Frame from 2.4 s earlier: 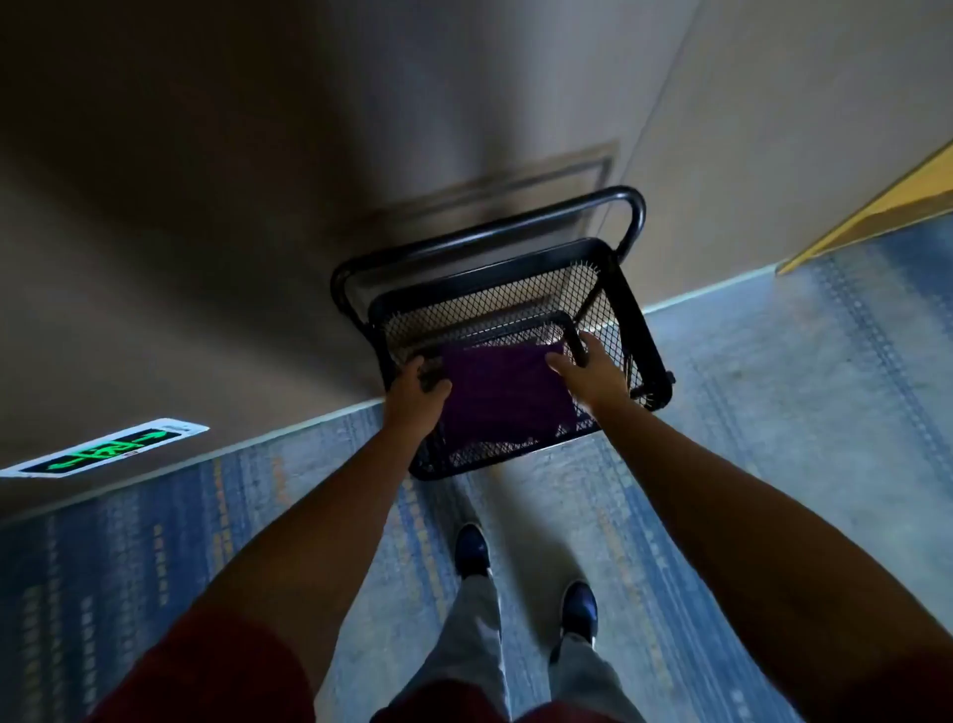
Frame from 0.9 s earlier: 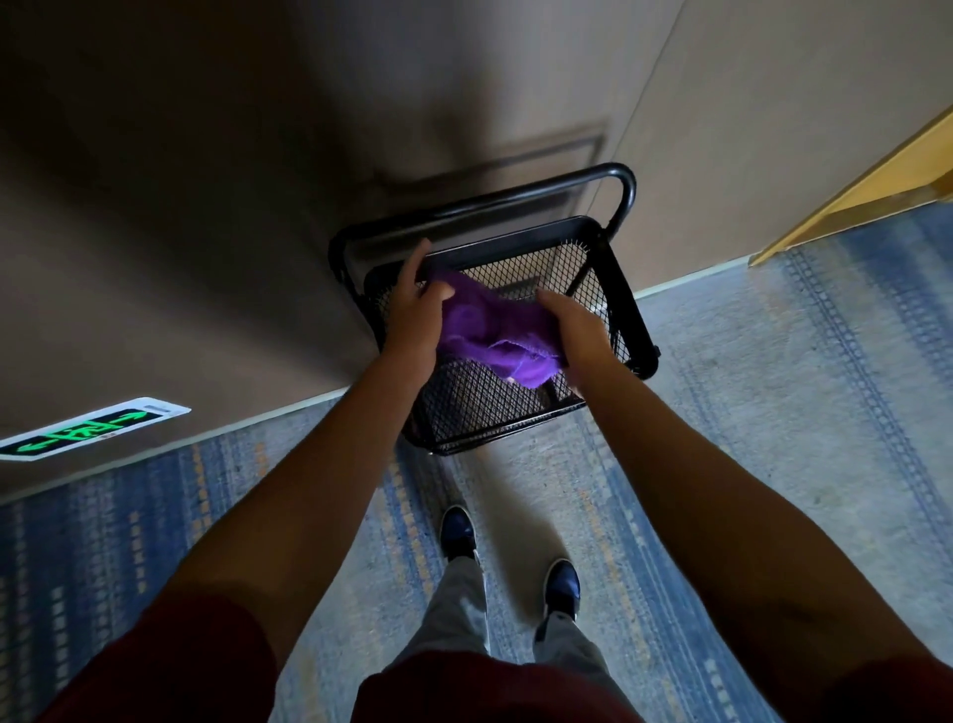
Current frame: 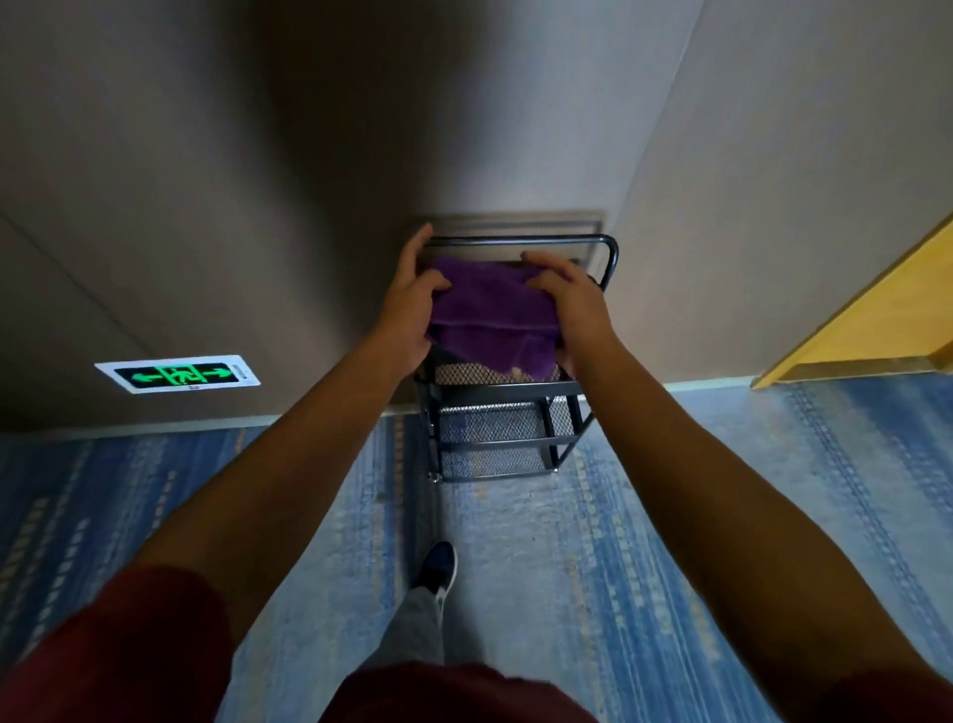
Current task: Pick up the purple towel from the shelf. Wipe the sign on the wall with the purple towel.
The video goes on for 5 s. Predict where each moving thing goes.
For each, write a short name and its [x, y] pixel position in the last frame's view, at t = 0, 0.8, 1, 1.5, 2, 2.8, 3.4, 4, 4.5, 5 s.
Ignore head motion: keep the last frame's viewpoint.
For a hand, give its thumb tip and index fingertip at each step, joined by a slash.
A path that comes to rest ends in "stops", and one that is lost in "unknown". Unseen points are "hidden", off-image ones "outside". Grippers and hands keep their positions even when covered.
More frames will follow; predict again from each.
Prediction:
purple towel: [494, 313] [153, 416] [40, 447] outside outside outside outside outside [65, 393] [120, 391]
left hand: [448, 288]/[438, 231] [71, 438]/[24, 334] outside outside outside outside outside outside [30, 342]/[53, 331] [68, 342]/[88, 327]
right hand: [528, 290]/[521, 260] [216, 405]/[214, 320] [102, 433]/[62, 359] outside outside outside outside outside [73, 390]/[76, 390] [118, 386]/[134, 383]

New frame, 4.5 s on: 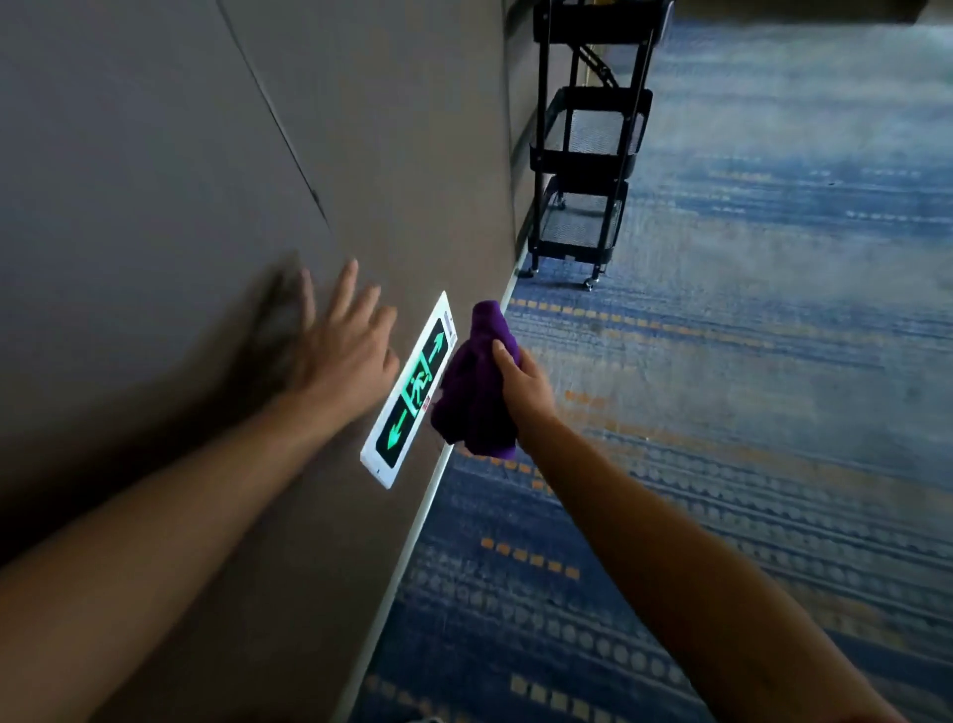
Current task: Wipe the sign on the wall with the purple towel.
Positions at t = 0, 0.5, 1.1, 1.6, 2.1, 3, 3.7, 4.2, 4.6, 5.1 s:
purple towel: [476, 383] [434, 421] [392, 433] [413, 392] [396, 433] [410, 405] [410, 402] [416, 380] [444, 324] [452, 367]
left hand: [390, 350]/[388, 311] [360, 386]/[346, 356] [373, 372]/[374, 338] [395, 350]/[388, 329] [403, 338]/[399, 304] [408, 322]/[409, 282] [412, 313]/[411, 276] [413, 312]/[409, 283] [424, 292]/[422, 268] [425, 296]/[425, 273]
right hand: [492, 349]/[488, 353] [441, 397]/[434, 394] [386, 419]/[395, 397] [398, 383]/[411, 361] [378, 432]/[391, 404] [396, 400]/[406, 376] [396, 398]/[406, 373] [405, 372]/[412, 351] [439, 310]/[448, 300] [450, 351]/[448, 352]

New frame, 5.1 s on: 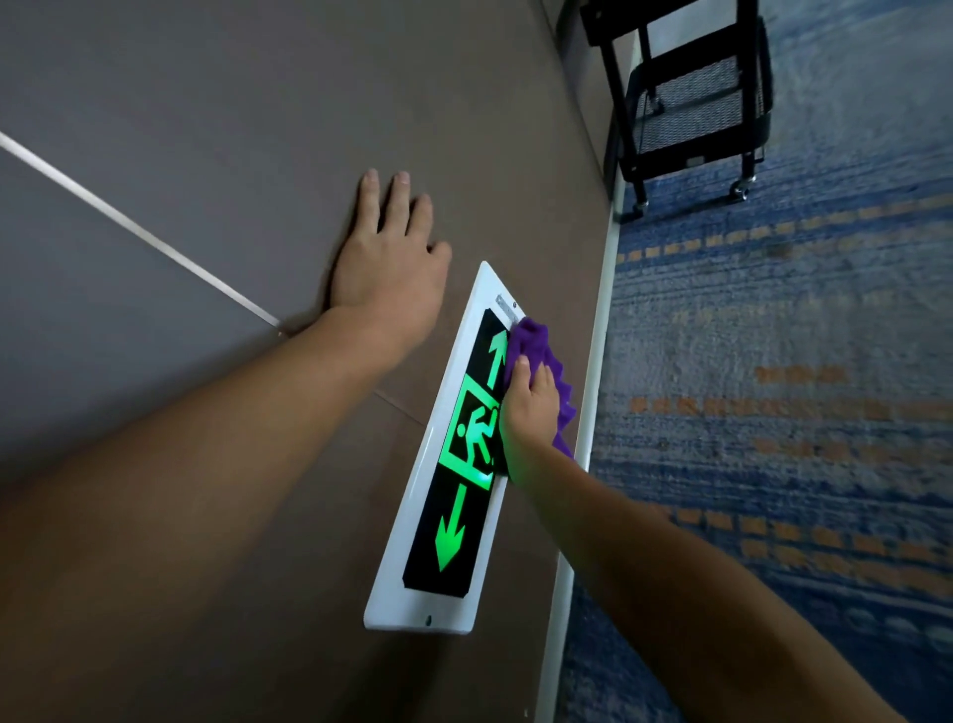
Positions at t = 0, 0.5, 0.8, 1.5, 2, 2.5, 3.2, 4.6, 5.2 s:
purple towel: [539, 382] [511, 296] [503, 334] [535, 329] [527, 461] [535, 346] [513, 520] [426, 589] [486, 419]
left hand: [438, 277]/[431, 238] [444, 256]/[438, 205] [451, 261]/[439, 208] [450, 267]/[448, 216] [455, 294]/[455, 250] [458, 292]/[455, 265] [449, 373]/[434, 325] unknown
right hand: [525, 357]/[528, 359] [491, 275]/[498, 261] [468, 314]/[485, 288] [525, 313]/[510, 319] [504, 443]/[520, 415] [518, 322]/[513, 323] [482, 504]/[509, 463] [381, 612]/[399, 541] [460, 410]/[472, 369]

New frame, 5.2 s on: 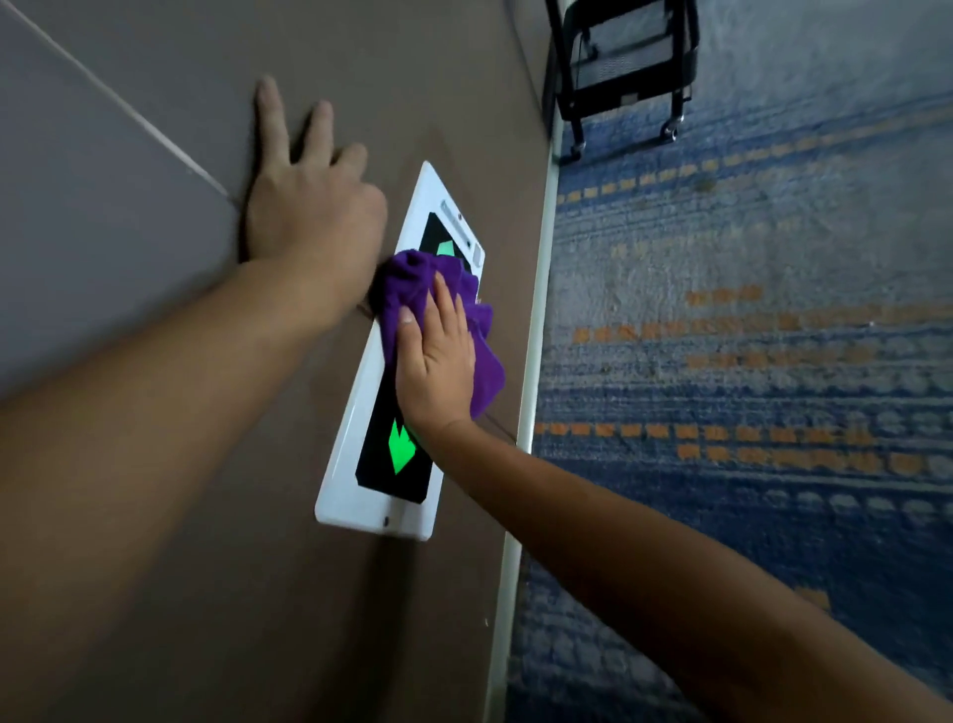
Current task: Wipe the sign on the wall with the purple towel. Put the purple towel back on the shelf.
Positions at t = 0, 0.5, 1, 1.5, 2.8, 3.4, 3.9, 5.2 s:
purple towel: [438, 325] [477, 236] [474, 406] [586, 303] hidden hidden hidden hidden
left hand: [368, 217]/[364, 201] [369, 230]/[371, 218] [432, 297]/[453, 274] [562, 235]/[581, 268] unknown
right hand: [410, 312]/[420, 275] [463, 209]/[472, 209] [448, 380]/[452, 363] [595, 226]/[572, 209] unknown

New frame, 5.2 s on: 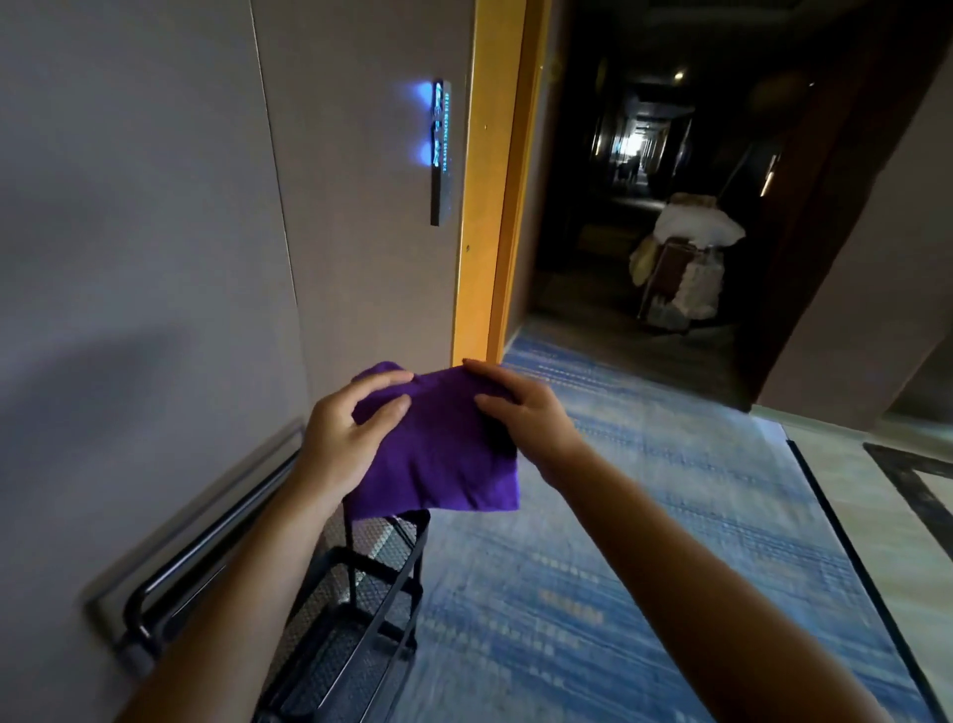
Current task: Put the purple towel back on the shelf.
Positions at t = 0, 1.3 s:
purple towel: [435, 443] [319, 539]
left hand: [407, 401]/[414, 374] [312, 568]/[261, 567]
right hand: [481, 393]/[463, 358] [320, 509]/[288, 511]

